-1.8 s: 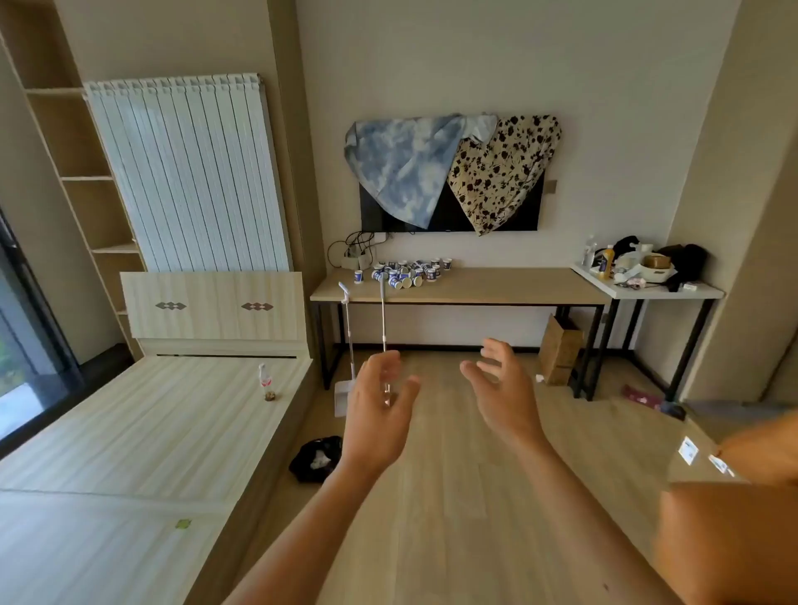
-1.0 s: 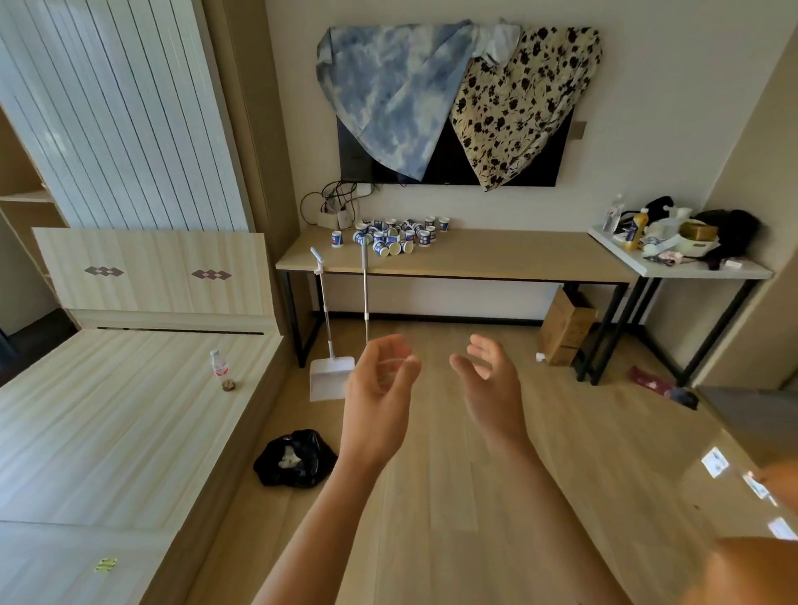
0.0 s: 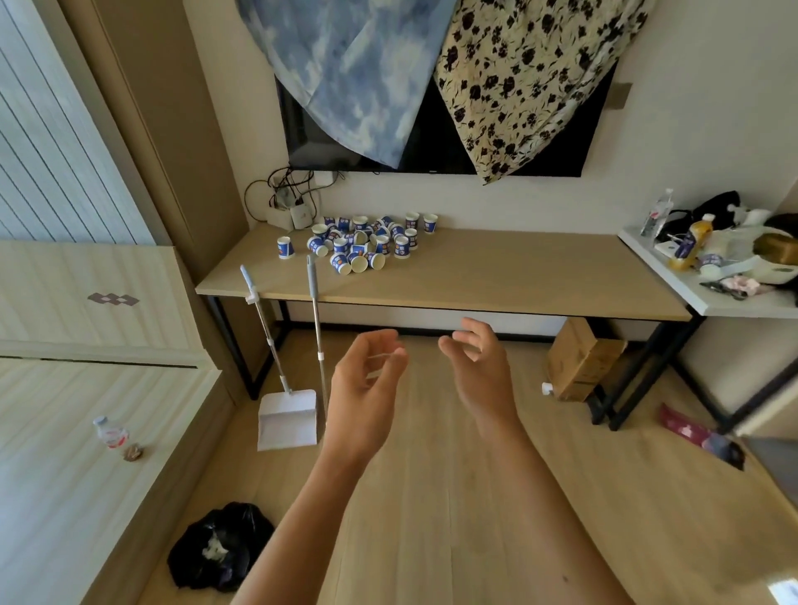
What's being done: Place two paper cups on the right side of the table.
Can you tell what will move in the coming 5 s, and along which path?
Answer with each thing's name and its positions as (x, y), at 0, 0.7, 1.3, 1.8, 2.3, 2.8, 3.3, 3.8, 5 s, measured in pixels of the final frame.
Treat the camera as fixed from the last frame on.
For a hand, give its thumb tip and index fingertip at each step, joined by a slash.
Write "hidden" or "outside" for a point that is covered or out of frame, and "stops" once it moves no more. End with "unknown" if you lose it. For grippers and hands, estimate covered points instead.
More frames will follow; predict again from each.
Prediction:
blue and white paper cup: (410, 237) (410, 237) (410, 237) (410, 237) (410, 237) (410, 237) (416, 238) (462, 230) (536, 222)
blue and white paper cup: (401, 247) (401, 247) (401, 247) (401, 247) (401, 247) (405, 245) (409, 244) (439, 224) (520, 212)
left hand: (401, 348)/(403, 334) (438, 217)/(441, 218) (450, 188)/(451, 190) (430, 190)/(431, 194) (413, 218)/(409, 219) (407, 241)/(405, 231) (410, 247)/(405, 240) (439, 222)/(433, 227) (525, 223)/(517, 213)
right hand: (444, 334)/(459, 316) (460, 226)/(469, 221) (455, 203)/(460, 201) (433, 205)/(436, 204) (416, 218)/(419, 214) (416, 237)/(404, 225) (420, 240)/(417, 233) (459, 233)/(460, 232) (530, 226)/(539, 222)

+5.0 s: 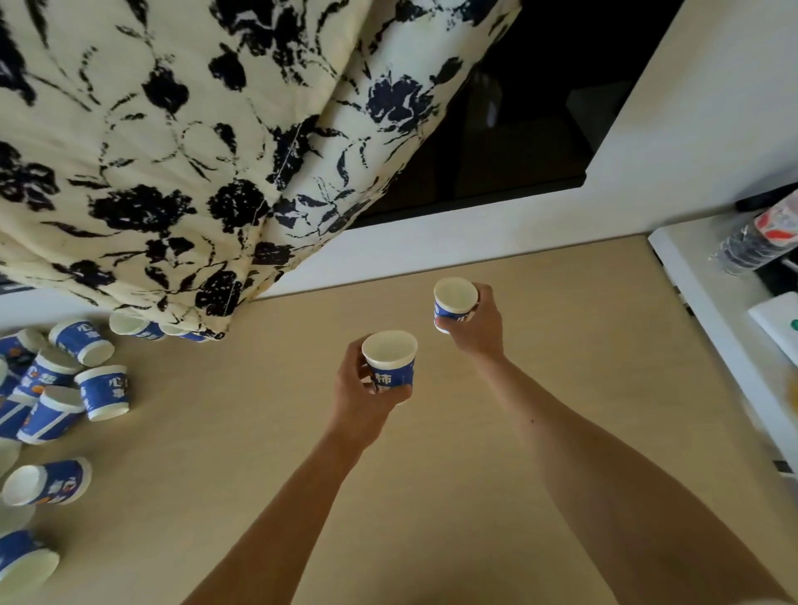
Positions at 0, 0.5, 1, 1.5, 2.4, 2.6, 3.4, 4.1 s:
blue and white paper cup: (454, 304) (437, 273) stops
blue and white paper cup: (390, 359) (403, 332) (404, 333) (430, 323) (484, 261) stops
left hand: (410, 393)/(384, 343) (422, 358)/(399, 313) (421, 358)/(400, 312) (451, 346)/(425, 306) (439, 354)/(412, 316) (437, 351)/(412, 314) (399, 368)/(368, 332) (127, 487)/(96, 466)
right hand: (439, 320)/(462, 293) (427, 287)/(450, 258) (428, 287)/(449, 252) (447, 335)/(442, 309) (471, 278)/(491, 254) (473, 276)/(493, 250) (431, 341)/(452, 311) (196, 427)/(200, 384)

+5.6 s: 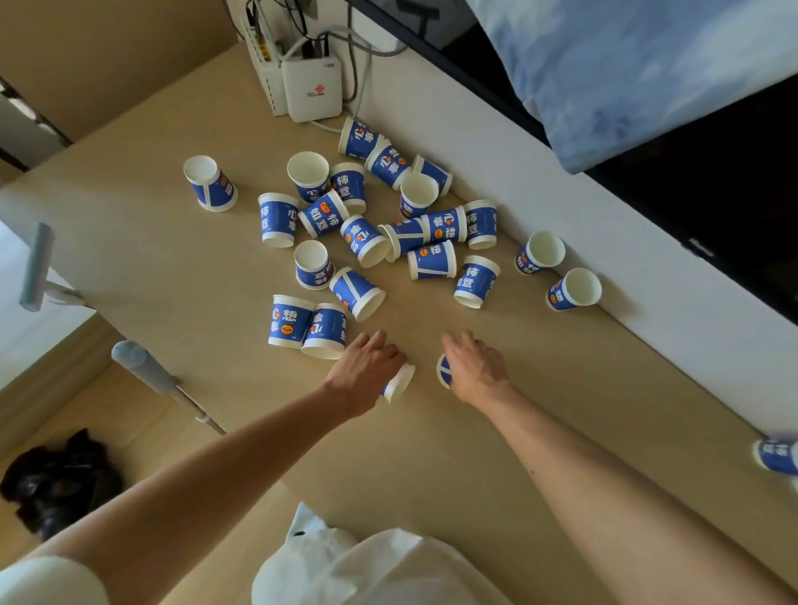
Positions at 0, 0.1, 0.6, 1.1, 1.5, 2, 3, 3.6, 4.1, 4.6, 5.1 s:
blue and white paper cup: (449, 371) (459, 382) (562, 390) (681, 479) outside outside outside stops
blue and white paper cup: (394, 380) (406, 380) (509, 394) (664, 482) outside outside outside outside outside outside outside
left hand: (381, 378)/(399, 358) (397, 389)/(412, 358) (510, 422)/(506, 372) (657, 515)/(648, 456) outside outside outside outside outside outside outside/(796, 513)
right hand: (461, 382)/(452, 346) (470, 394)/(465, 354) (567, 414)/(599, 381) (690, 511)/(722, 493) outside outside outside outside outside outside outside

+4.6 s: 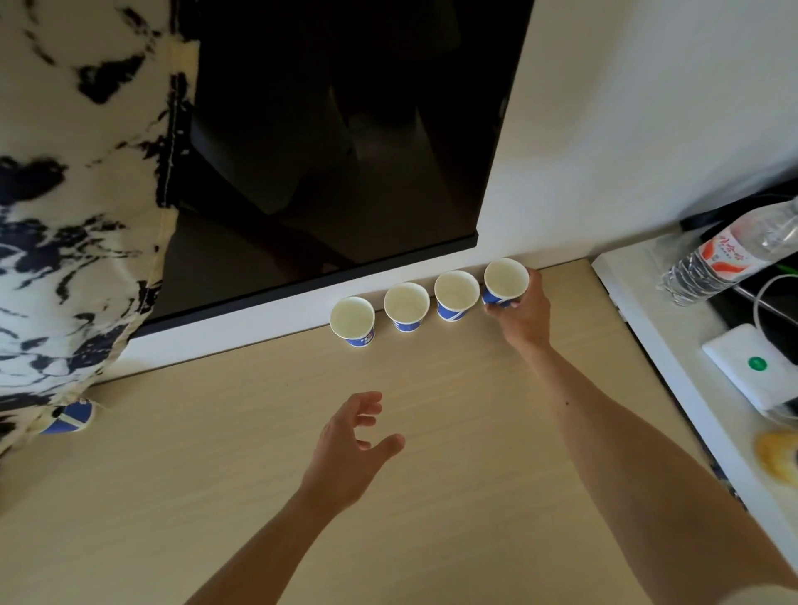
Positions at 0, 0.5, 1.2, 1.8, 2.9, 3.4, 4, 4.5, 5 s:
blue and white paper cup: outside outside outside outside outside outside outside outside (375, 506)
blue and white paper cup: outside outside outside outside outside outside outside outside (254, 535)
left hand: (402, 435)/(382, 394) (320, 462)/(296, 423) outside outside outside outside outside outside (265, 591)/(223, 525)
right hand: (483, 307)/(513, 277) (465, 410)/(499, 378) outside/(31, 549) outside outside outside outside outside (350, 529)/(384, 479)

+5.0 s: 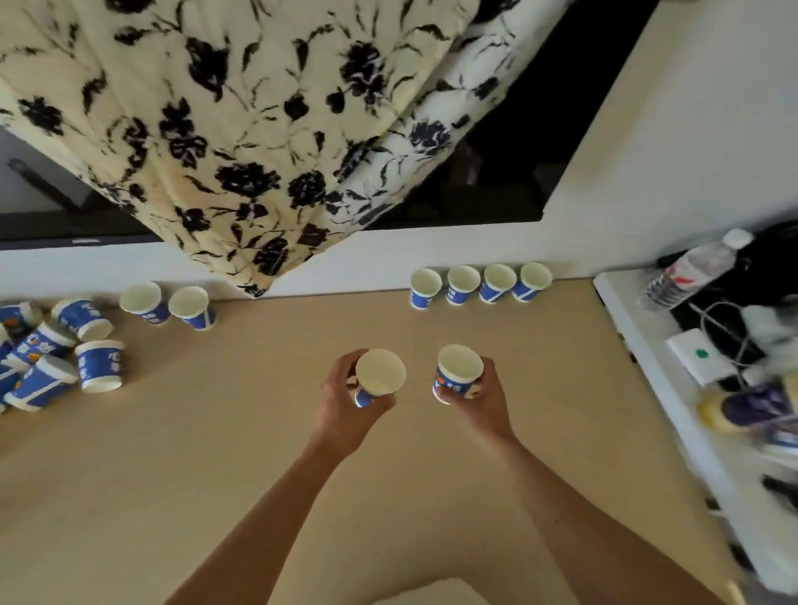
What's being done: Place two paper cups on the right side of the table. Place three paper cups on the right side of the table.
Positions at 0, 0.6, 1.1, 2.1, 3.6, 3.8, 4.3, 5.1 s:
blue and white paper cup: (456, 373) (574, 322) (573, 286) (569, 279) stops
blue and white paper cup: (378, 377) (498, 341) (507, 329) (449, 338) (428, 321) stops
left hand: (391, 400)/(371, 357) (517, 358)/(501, 320) (523, 343)/(512, 308) (467, 351)/(449, 320) (422, 358)/(399, 333) (418, 360)/(394, 337) (353, 382)/(327, 366) outside
right hand: (436, 388)/(461, 361) (557, 333)/(577, 320) (559, 295)/(574, 283) (451, 370)/(459, 330) (422, 334)/(431, 307) (427, 340)/(443, 308) (400, 397)/(413, 367) (157, 461)/(164, 415)

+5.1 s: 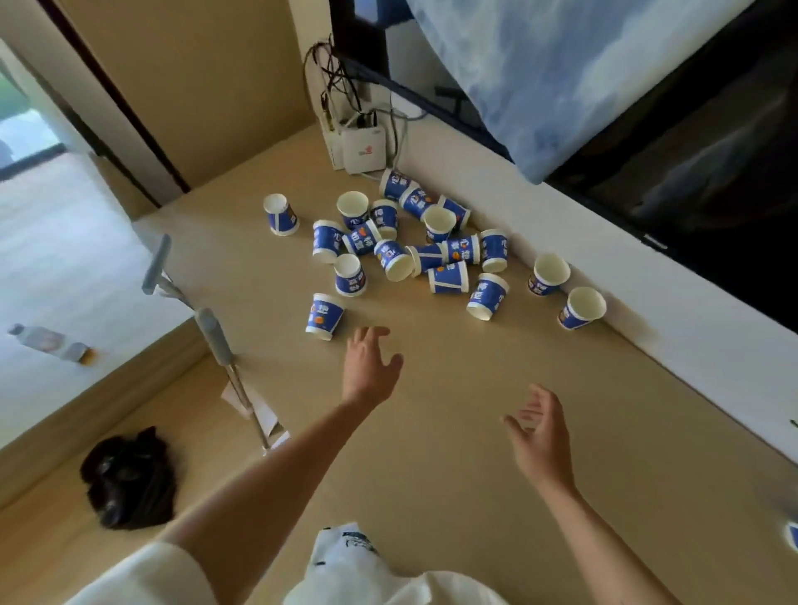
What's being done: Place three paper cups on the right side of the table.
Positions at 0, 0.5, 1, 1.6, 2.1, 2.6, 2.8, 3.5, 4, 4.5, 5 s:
blue and white paper cup: (325, 316) (324, 311) (434, 339) (491, 368) (539, 400) (732, 548) outside outside outside outside outside
blue and white paper cup: (349, 274) (349, 274) (349, 274) (393, 310) (438, 347) (653, 483) (777, 582) outside outside outside outside
left hand: (398, 358)/(387, 336) (335, 324)/(304, 303) (434, 367)/(430, 323) (361, 283)/(359, 257) (446, 341)/(430, 329) (659, 481)/(665, 495) outside outside outside outside outside
right hand: (504, 421)/(530, 390) (461, 397)/(480, 368) (412, 345)/(426, 343) (470, 371)/(483, 365) (511, 407)/(531, 393) (699, 545)/(731, 532) outside outside outside outside outside

